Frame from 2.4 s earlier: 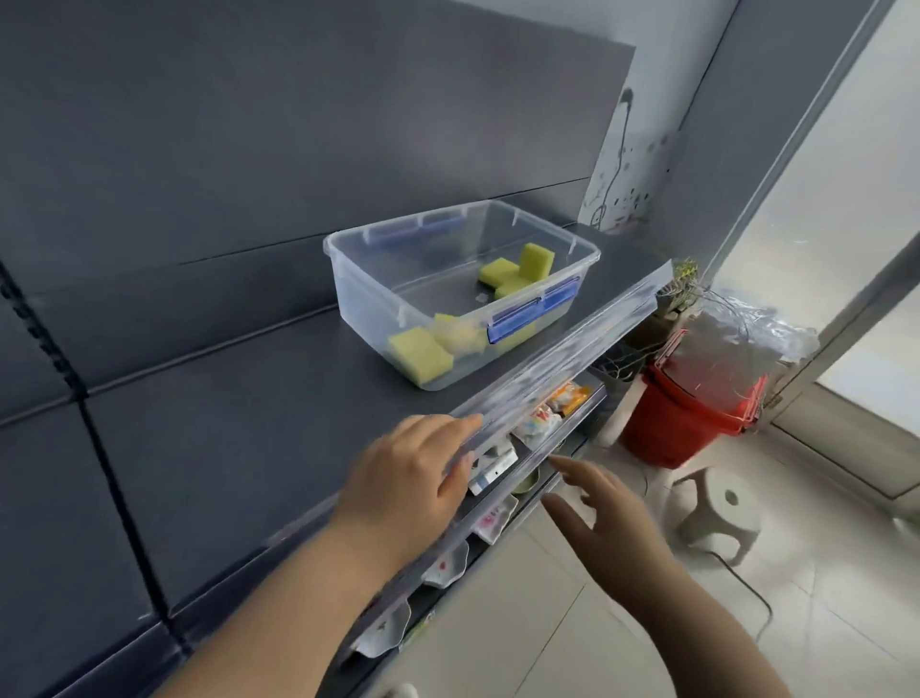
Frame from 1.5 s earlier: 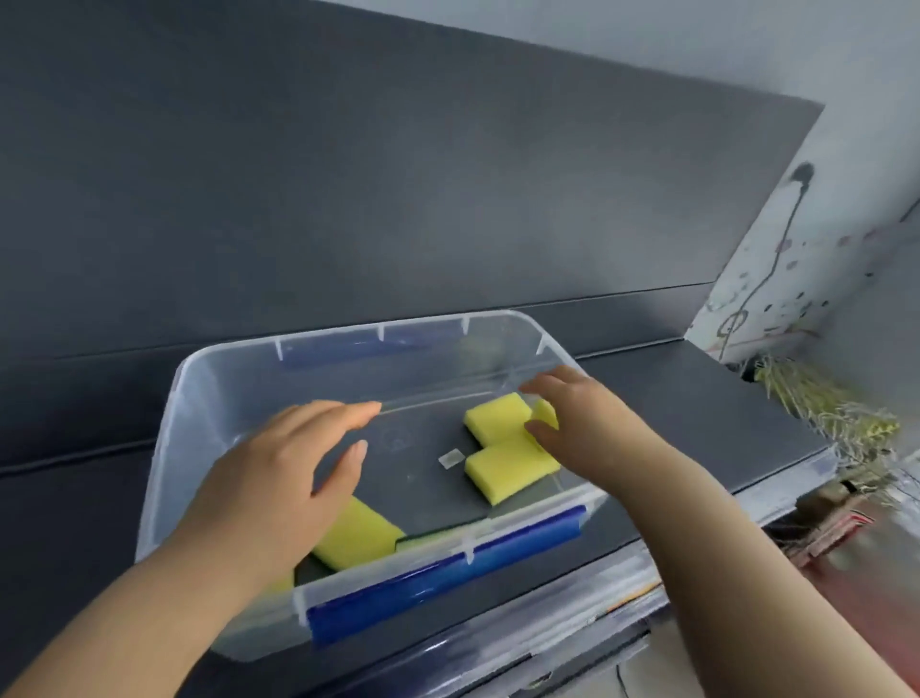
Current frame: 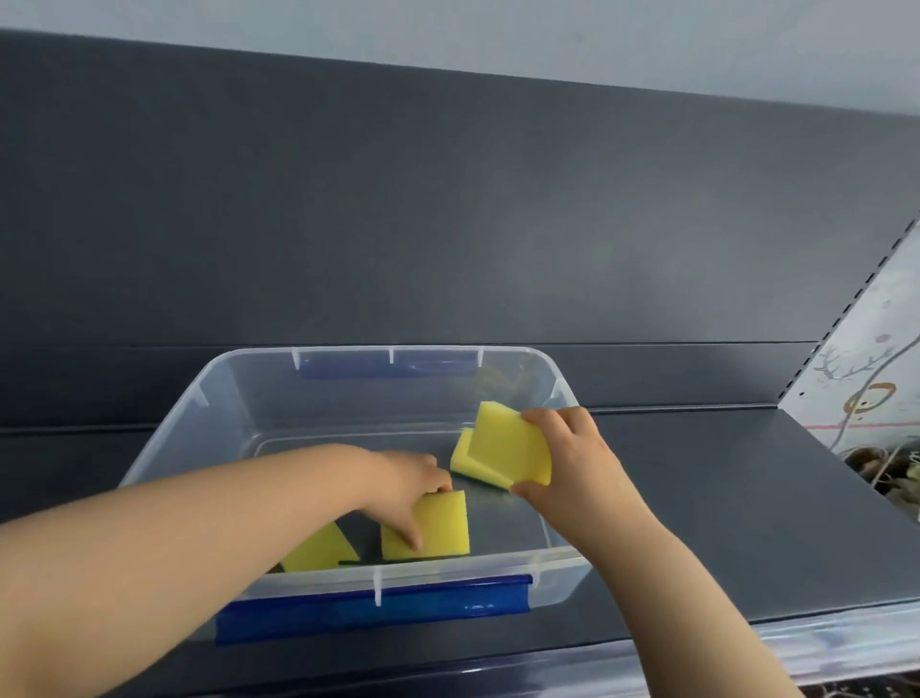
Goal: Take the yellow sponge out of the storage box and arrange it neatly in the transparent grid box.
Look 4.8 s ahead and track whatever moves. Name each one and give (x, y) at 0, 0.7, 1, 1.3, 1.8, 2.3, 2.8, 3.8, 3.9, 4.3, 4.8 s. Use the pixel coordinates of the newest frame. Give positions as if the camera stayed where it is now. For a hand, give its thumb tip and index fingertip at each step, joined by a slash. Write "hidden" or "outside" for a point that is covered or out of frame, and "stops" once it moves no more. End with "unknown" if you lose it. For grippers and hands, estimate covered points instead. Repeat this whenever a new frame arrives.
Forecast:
yellow sponge with green pad: (510, 443) (434, 430) (294, 449) outside hidden outside outside outside outside outside outside
yellow sponge with green pad: (427, 525) (309, 446) (54, 502) outside hidden hidden hidden outside outside outside outside
left hand: (425, 544)/(451, 489) (319, 464)/(318, 408) (99, 525)/(67, 449) outside unknown
right hand: (513, 482)/(519, 409) (442, 460)/(460, 390) (311, 487)/(336, 417) outside unknown

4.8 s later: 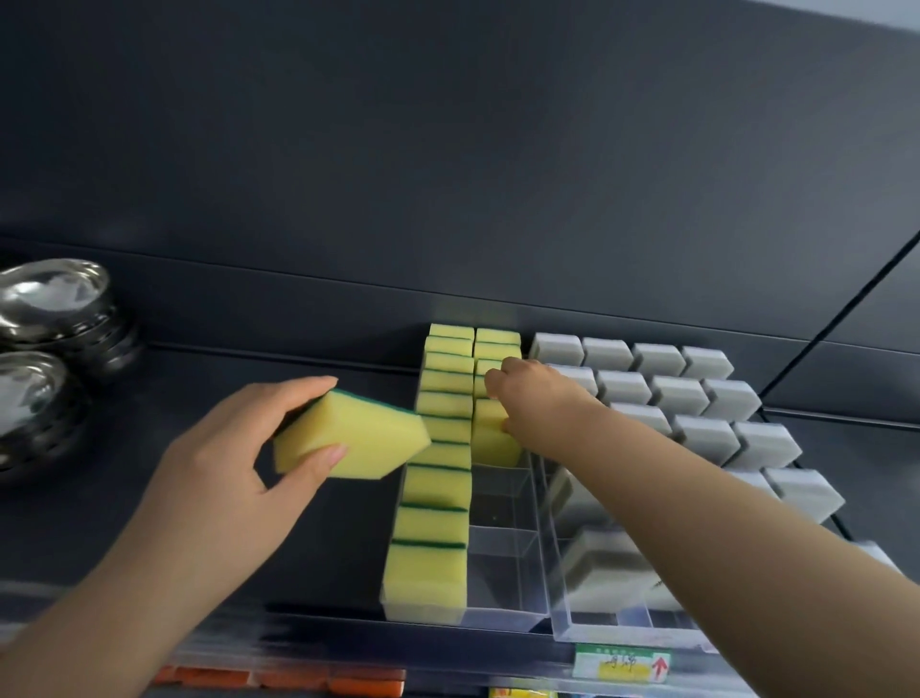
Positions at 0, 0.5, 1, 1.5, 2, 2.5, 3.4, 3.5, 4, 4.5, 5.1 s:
yellow sponge with green pad: (496, 430) (493, 412) stops
yellow sponge with green pad: (352, 438) (503, 401) (513, 419) (509, 424) (509, 424) (497, 456) (477, 438) stops
left hand: (343, 462)/(347, 378) (507, 389)/(513, 334) (504, 405)/(519, 362) (501, 406)/(513, 376) (497, 407)/(509, 378) (487, 426)/(485, 423) (651, 398)/(661, 353) (802, 469)/(798, 415) outside outside outside
right hand: (514, 412)/(493, 385) (535, 390)/(525, 349) (542, 407)/(534, 374) (532, 409)/(517, 372) (534, 407)/(509, 371) (512, 435)/(497, 416) (770, 431)/(767, 372) (905, 500)/(899, 436) outside outside outside

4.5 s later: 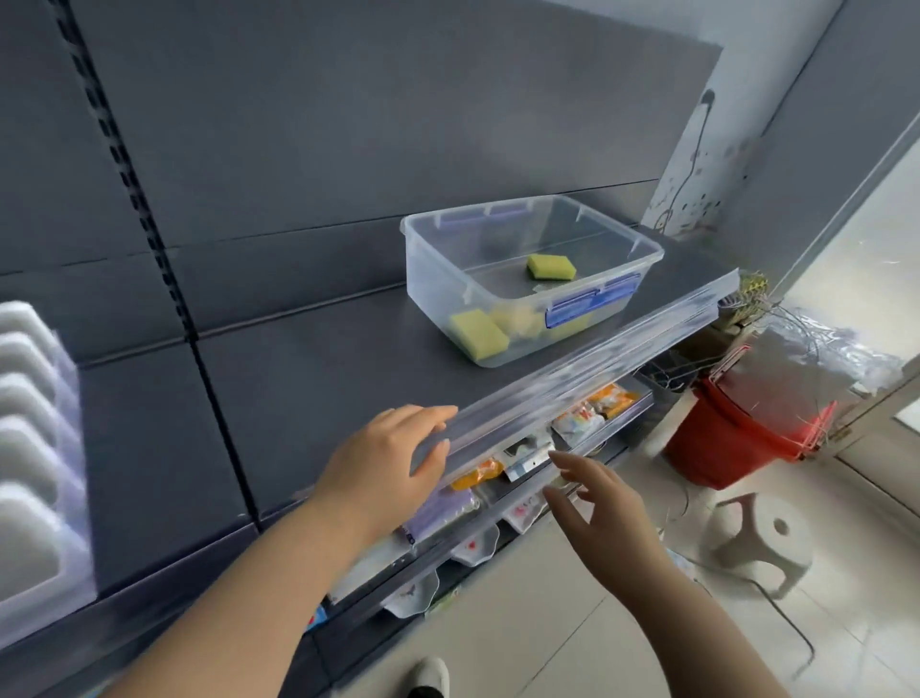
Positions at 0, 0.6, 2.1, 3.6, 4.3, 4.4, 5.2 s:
yellow sponge with green pad: (551, 268) (551, 268) (611, 216) (602, 327) (48, 611) outside outside
yellow sponge with green pad: (517, 319) (517, 319) (516, 311) (483, 464) outside outside hidden
left hand: (442, 438)/(457, 404) (530, 256)/(537, 235) (535, 314)/(496, 303) (491, 476)/(456, 417) outside outside unknown
right hand: (543, 490)/(541, 450) (632, 257)/(629, 235) (595, 237)/(595, 198) (599, 337)/(565, 316) (135, 565)/(97, 493) outside outside

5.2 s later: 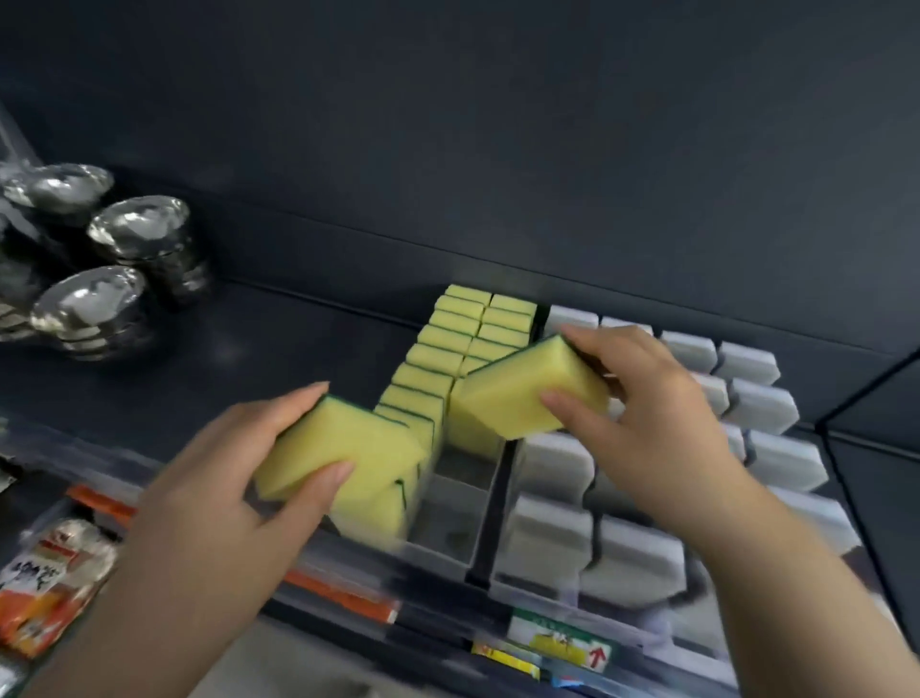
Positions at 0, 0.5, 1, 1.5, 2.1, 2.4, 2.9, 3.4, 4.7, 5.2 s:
yellow sponge with green pad: (529, 389) (472, 410) (465, 428) stops
yellow sponge with green pad: (339, 452) (313, 390) (308, 390) (466, 432) (461, 445) (450, 463) hidden hidden hidden hidden
left hand: (349, 480)/(344, 384) (302, 406)/(318, 334) (298, 414)/(321, 331) (479, 430)/(513, 368) (455, 435)/(482, 401) (449, 440)/(468, 429) (559, 437)/(605, 352) outside outside outside
right hand: (540, 389)/(545, 326) (469, 396)/(468, 349) (467, 386)/(475, 328) (483, 445)/(487, 391) (489, 464)/(488, 438) (486, 495)/(476, 470) (760, 494)/(801, 392) unknown

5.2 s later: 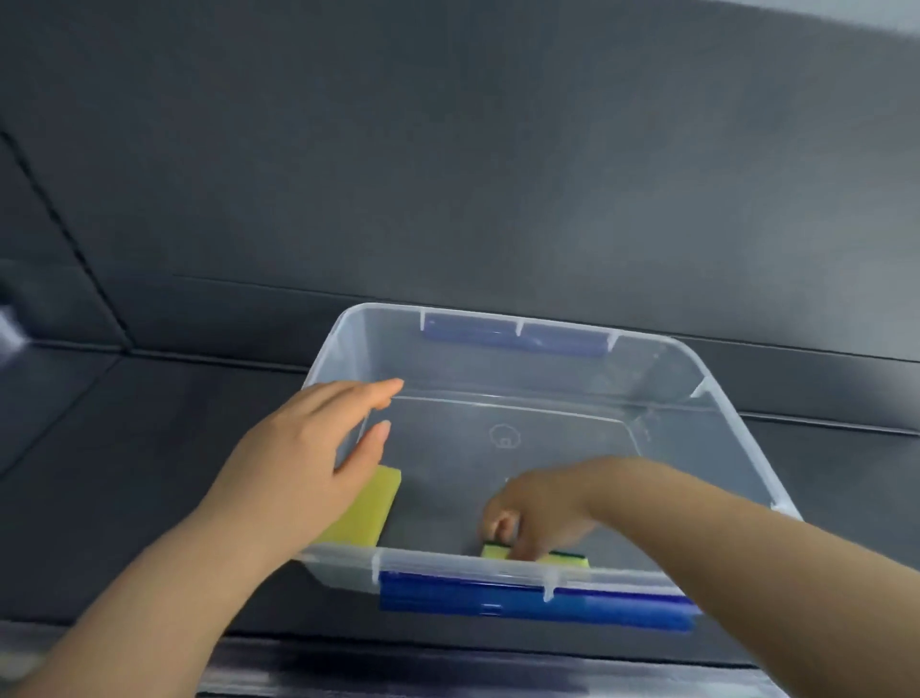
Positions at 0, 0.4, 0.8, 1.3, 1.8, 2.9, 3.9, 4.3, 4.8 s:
yellow sponge with green pad: (535, 558) (546, 480) (622, 467) (612, 429) outside outside outside outside outside
yellow sponge with green pad: (362, 511) (362, 511) (360, 507) (448, 443) outside outside outside outside outside
left hand: (386, 426)/(402, 388) (410, 453)/(434, 417) (359, 535)/(403, 466) (446, 478)/(465, 397) outside unknown
right hand: (503, 564)/(480, 543) (526, 466)/(484, 417) (616, 491)/(637, 440) (602, 469)/(651, 425) outside/(4, 567) outside outside outside outside

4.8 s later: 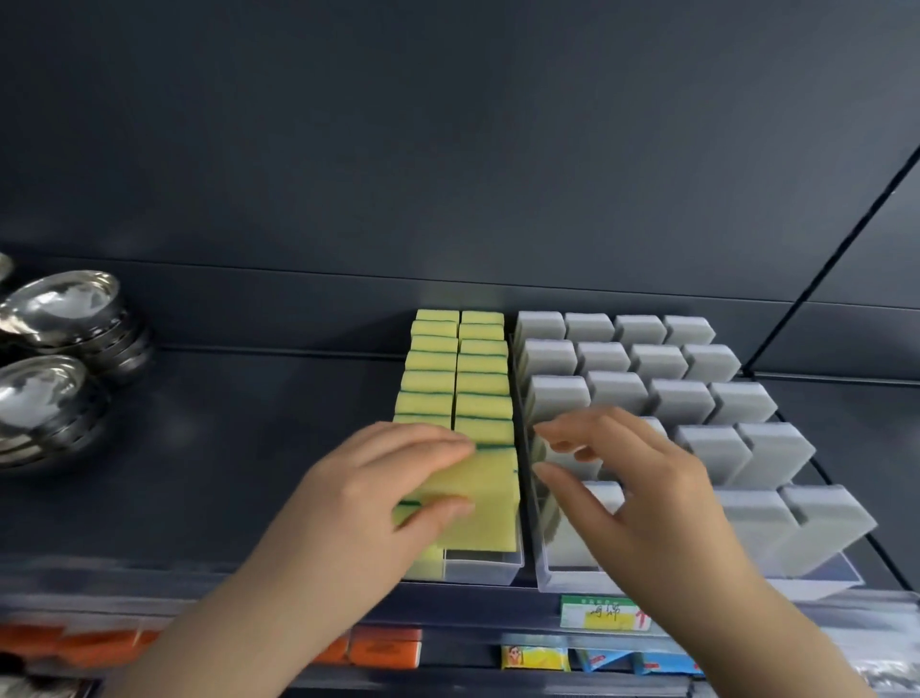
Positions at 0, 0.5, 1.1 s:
yellow sponge with green pad: (467, 489) (487, 506) (481, 544)
left hand: (476, 509)/(478, 441) (478, 527)/(484, 479) (464, 559)/(473, 531)
right hand: (540, 469)/(534, 433) (525, 525)/(516, 494) (543, 548)/(512, 557)

